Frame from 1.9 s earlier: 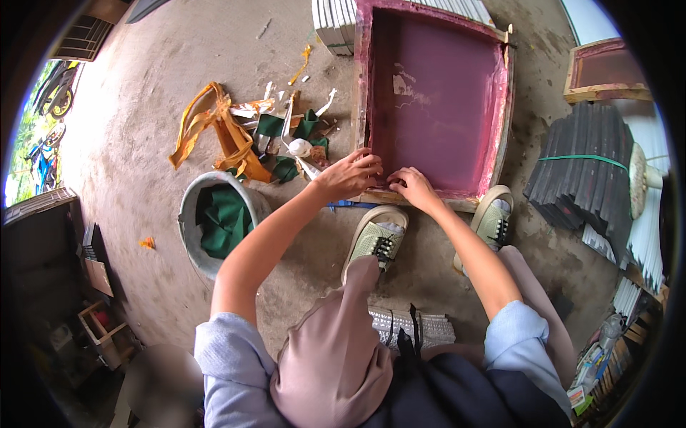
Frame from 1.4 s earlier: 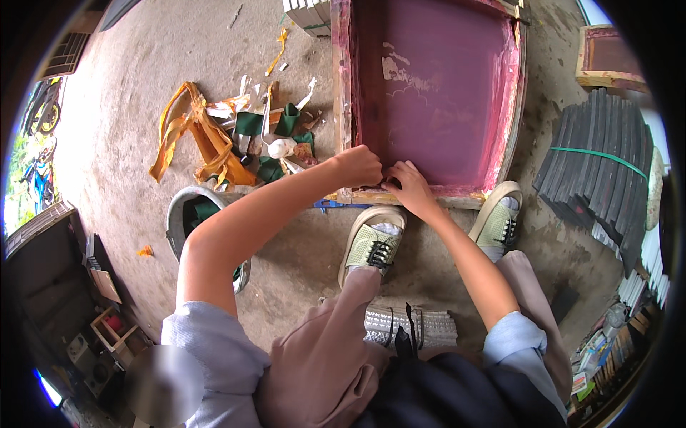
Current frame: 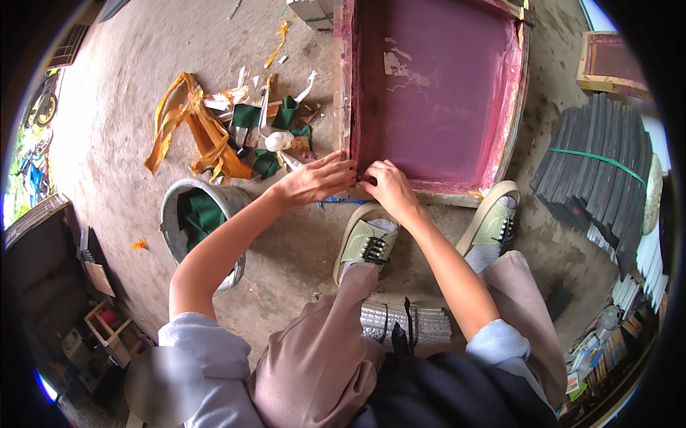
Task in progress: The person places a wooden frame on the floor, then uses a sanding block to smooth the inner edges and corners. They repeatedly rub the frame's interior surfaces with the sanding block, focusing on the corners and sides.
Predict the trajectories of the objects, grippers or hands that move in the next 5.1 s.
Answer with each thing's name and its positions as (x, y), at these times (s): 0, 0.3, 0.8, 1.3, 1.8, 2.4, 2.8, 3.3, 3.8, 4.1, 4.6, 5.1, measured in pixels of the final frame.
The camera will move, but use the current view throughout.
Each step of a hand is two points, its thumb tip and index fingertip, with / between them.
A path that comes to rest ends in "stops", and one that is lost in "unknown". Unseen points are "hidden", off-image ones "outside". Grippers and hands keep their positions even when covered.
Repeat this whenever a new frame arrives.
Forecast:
left hand: (336, 189)/(352, 179) (338, 185)/(353, 175) (340, 187)/(353, 175) (357, 186)/(362, 173) (355, 181)/(357, 176) (357, 182)/(355, 175) (348, 176)/(358, 166) (350, 172)/(356, 163) (356, 170)/(355, 160) (357, 167)/(355, 159) (358, 168)/(359, 160) (363, 181)/(360, 174)
right hand: (363, 185)/(368, 175) (363, 184)/(365, 172) (368, 182)/(366, 177) (369, 181)/(370, 173) (371, 180)/(370, 172) (365, 182)/(369, 173) (366, 182)/(369, 169) (371, 176)/(367, 161) (365, 185)/(370, 167) (371, 177)/(373, 169) stops

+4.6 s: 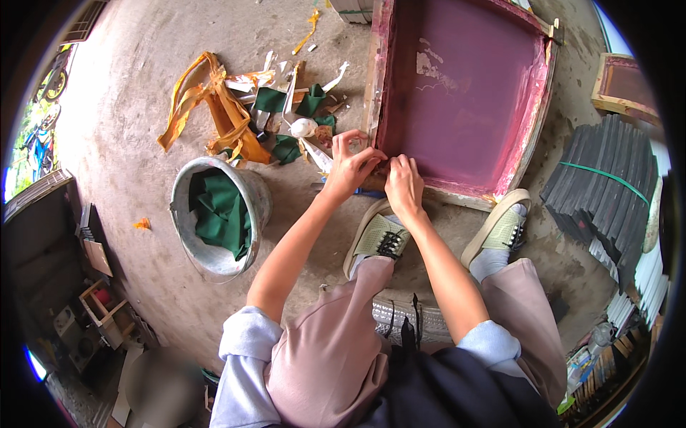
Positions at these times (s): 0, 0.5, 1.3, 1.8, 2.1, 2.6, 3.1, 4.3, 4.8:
left hand: (377, 162)/(380, 155) (382, 176)/(379, 169) (386, 170)/(384, 164) (386, 171)/(381, 167) (389, 174)/(384, 169) (390, 170)/(384, 167) (389, 167)/(385, 162) (387, 164)/(385, 158) (386, 171)/(394, 143)
right hand: (394, 172)/(392, 166) (391, 170)/(392, 165) (401, 172)/(398, 166) (400, 169)/(400, 166) (394, 181)/(405, 171) (400, 170)/(404, 167) (398, 168)/(404, 165) (403, 159)/(405, 156) (403, 174)/(417, 163)

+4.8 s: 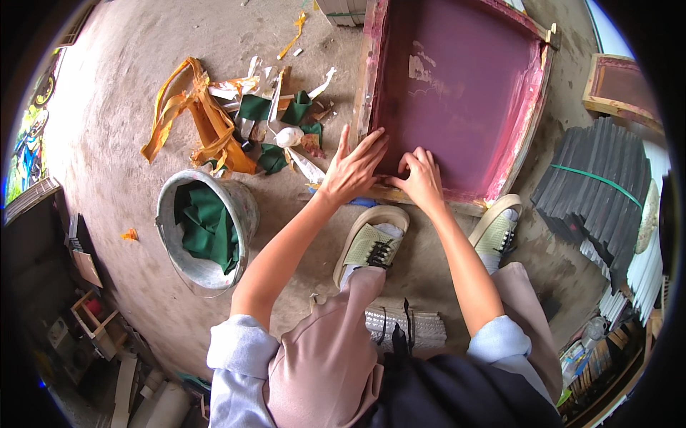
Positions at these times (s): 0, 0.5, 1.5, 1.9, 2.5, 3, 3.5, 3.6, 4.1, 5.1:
left hand: (374, 178)/(381, 150) (375, 165)/(383, 139) (378, 156)/(377, 141) (376, 162)/(375, 154) (374, 167)/(375, 163) (381, 175)/(377, 171) (382, 168)/(377, 164) (382, 164)/(378, 160) (382, 166)/(376, 164) (384, 179)/(382, 170)
right hand: (391, 181)/(405, 169) (395, 166)/(395, 162) (383, 169)/(397, 159) (388, 172)/(395, 163) (392, 175)/(397, 172) (394, 179)/(399, 176) (398, 164)/(398, 160) (399, 162)/(397, 157) (397, 177)/(402, 167) (396, 181)/(403, 178)

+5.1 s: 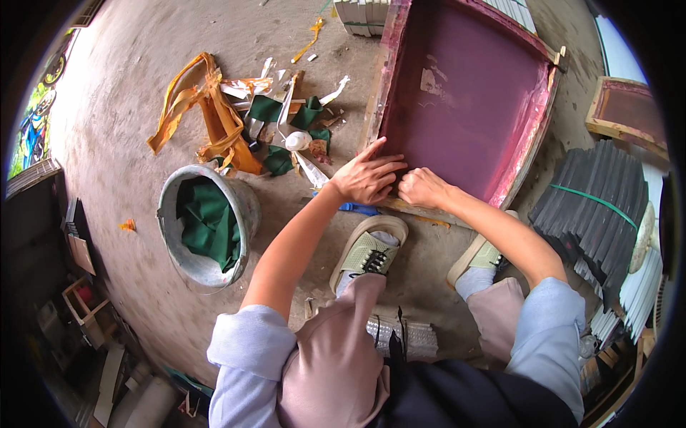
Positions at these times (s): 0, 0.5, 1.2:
left hand: (389, 191)/(388, 181) (393, 190)/(397, 168) (385, 182)/(391, 170)

